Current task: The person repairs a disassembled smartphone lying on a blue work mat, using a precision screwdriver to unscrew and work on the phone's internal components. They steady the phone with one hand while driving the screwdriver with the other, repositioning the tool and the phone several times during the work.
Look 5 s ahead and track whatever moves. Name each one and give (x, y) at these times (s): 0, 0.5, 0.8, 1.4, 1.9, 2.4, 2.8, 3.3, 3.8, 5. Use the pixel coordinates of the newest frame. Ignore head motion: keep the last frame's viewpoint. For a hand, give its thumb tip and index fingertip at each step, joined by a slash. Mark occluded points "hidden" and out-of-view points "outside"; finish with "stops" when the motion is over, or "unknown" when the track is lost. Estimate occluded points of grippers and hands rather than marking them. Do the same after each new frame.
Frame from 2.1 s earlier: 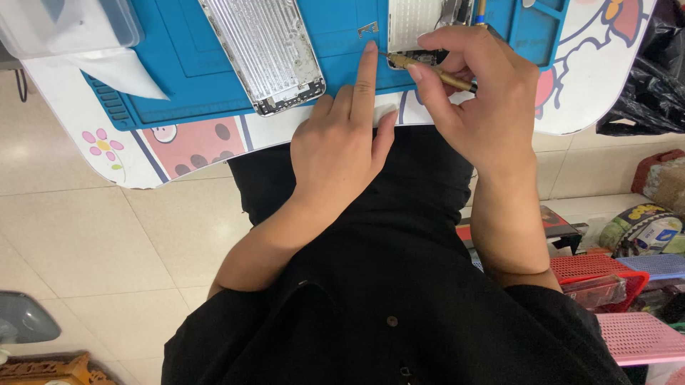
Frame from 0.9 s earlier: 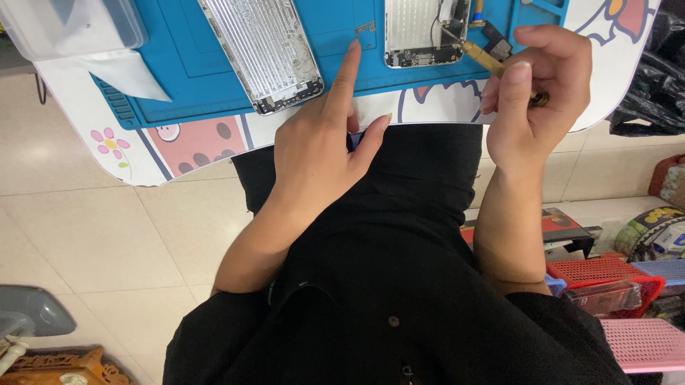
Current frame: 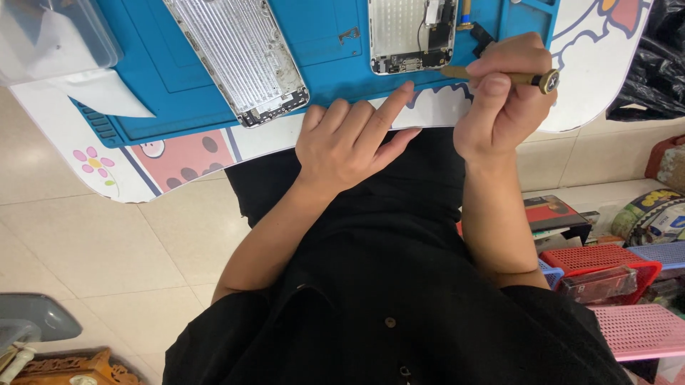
gold precision screwdriver: (497, 77) (492, 81) (492, 80) (475, 78) (480, 83) (474, 84) (483, 78) (458, 79) (448, 90) (443, 94)
left hand: (415, 123)/(404, 81) (415, 128)/(400, 74) (419, 125)/(399, 74) (417, 126)/(395, 76) (408, 128)/(393, 75) (410, 128)/(395, 77) (412, 127)/(394, 77) (403, 131)/(395, 78) stops
right hand: (496, 79)/(481, 69) (488, 86)/(479, 71) (490, 85)/(480, 70) (456, 72)/(457, 72) (481, 90)/(486, 89) (446, 79)/(440, 51) (435, 66)/(464, 50) (434, 88)/(445, 63) (438, 102)/(439, 70) (445, 98)/(444, 71)

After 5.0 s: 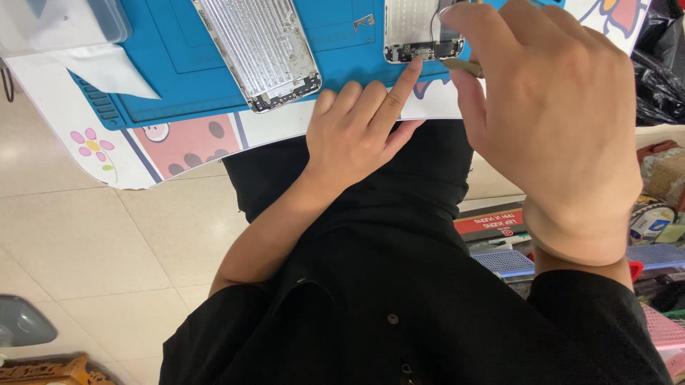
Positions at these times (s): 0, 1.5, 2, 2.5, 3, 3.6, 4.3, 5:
gold precision screwdriver: (473, 70) (415, 131) (340, 144) (338, 152) (485, 85) (512, 69) (526, 58) (547, 41)
left hand: (416, 120)/(414, 63) (291, 190)/(278, 190) (250, 164)/(204, 145) (274, 167)/(250, 161) (349, 105)/(337, 101) (392, 53)/(388, 44) (394, 91)/(398, 51) (390, 85)/(383, 44)
right hand: (472, 75)/(478, 44) (399, 135)/(435, 108) (333, 149)/(345, 122) (331, 156)/(341, 127) (474, 84)/(506, 65) (506, 69)/(537, 52) (550, 55)/(539, 52) (597, 30)/(553, 40)

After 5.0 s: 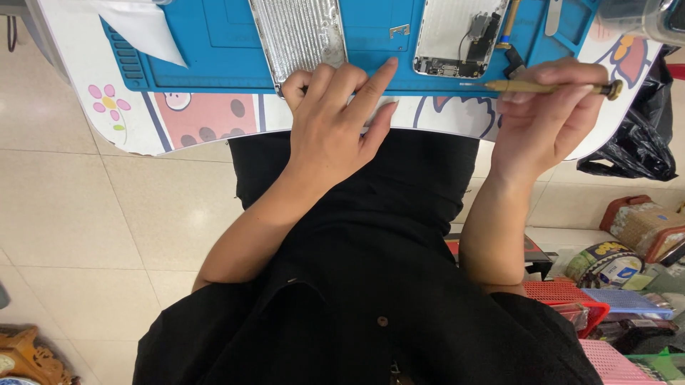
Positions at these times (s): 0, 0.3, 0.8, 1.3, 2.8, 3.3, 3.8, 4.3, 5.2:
gold precision screwdriver: (541, 87) (513, 83) (509, 82) (503, 83) (481, 100) (474, 100) (479, 96) (493, 95) (496, 97)
left hand: (393, 102)/(392, 64) (407, 119)/(417, 89) (411, 116)/(423, 75) (409, 114)/(423, 73) (419, 134)/(418, 83) stops
right hand: (585, 85)/(545, 86) (531, 88)/(510, 81) (524, 89)/(504, 75) (516, 89)/(500, 76) (453, 106)/(473, 78) (457, 108)/(452, 84) (445, 103)/(459, 54) (450, 88)/(470, 51) (459, 94)/(471, 46)

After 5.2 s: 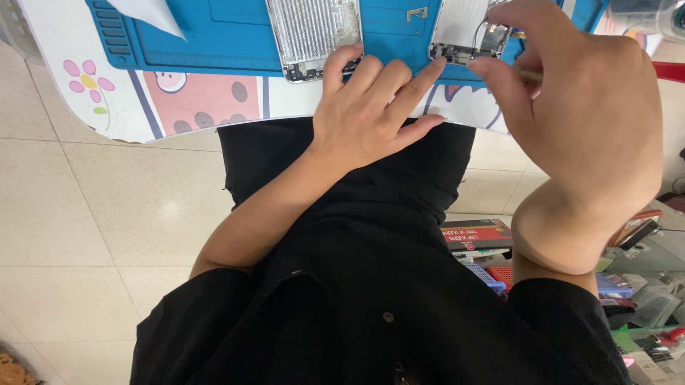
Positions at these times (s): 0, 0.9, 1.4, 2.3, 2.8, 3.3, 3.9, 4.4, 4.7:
gold precision screwdriver: (524, 75) (507, 81) (509, 77) (496, 83) (477, 80) (473, 79) (487, 84) (492, 78) (509, 69)
left hand: (434, 114)/(434, 62) (433, 114)/(434, 61) (427, 115)/(433, 61) (402, 105)/(417, 76) (400, 90)/(408, 39) (410, 83)/(421, 33) (410, 83)/(421, 36) (414, 90)/(423, 36) (403, 90)/(423, 33)
right hand: (483, 72)/(502, 19) (494, 87)/(484, 40) (493, 83)/(490, 42) (485, 72)/(500, 74) (471, 67)/(478, 76) (465, 68)/(473, 72) (489, 72)/(498, 80) (496, 65)/(505, 73) (514, 63)/(518, 67)

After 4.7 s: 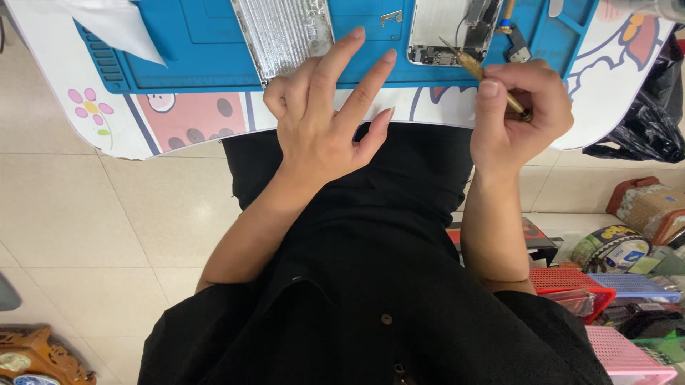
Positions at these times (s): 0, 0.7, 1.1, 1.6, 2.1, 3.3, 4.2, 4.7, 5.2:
gold precision screwdriver: (488, 80) (503, 88) (489, 83) (486, 84) (486, 83) (471, 69) (459, 72) (450, 71) (442, 71)
left hand: (378, 109)/(387, 56) (414, 123)/(413, 68) (412, 123)/(413, 68) (414, 124)/(415, 69) (413, 123)/(415, 67) (407, 125)/(407, 69) (406, 125)/(401, 72) (407, 126)/(407, 71) (408, 125)/(407, 72)
right hand: (492, 74)/(498, 77) (505, 93)/(493, 77) (486, 78)/(479, 72) (477, 83)/(476, 72) (484, 74)/(482, 72) (441, 78)/(446, 39) (411, 73)/(452, 29) (427, 55)/(429, 39) (432, 81)/(424, 39)

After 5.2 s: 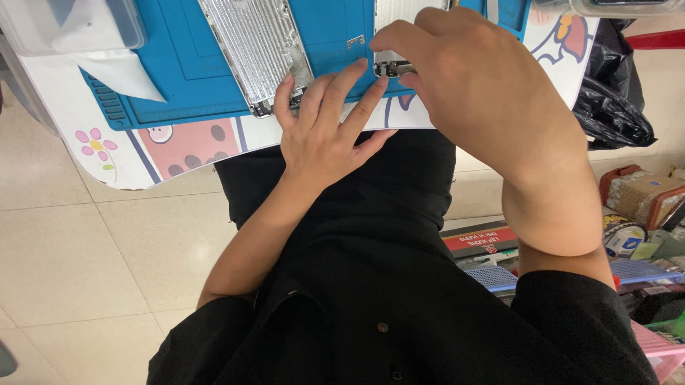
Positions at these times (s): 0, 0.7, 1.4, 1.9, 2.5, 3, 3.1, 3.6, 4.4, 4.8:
gold precision screwdriver: (407, 68) (405, 69) (415, 66) (423, 65) (439, 64) (469, 60) (461, 70) (461, 81) (461, 75) (462, 75)
right hand: (401, 79)/(388, 44) (403, 78)/(394, 41) (403, 71)/(408, 40) (396, 69)/(413, 27) (428, 72)/(415, 39) (464, 64)/(464, 52) (440, 69)/(454, 58) (446, 70)/(448, 65) (451, 61)/(445, 66) (456, 64)/(449, 67)

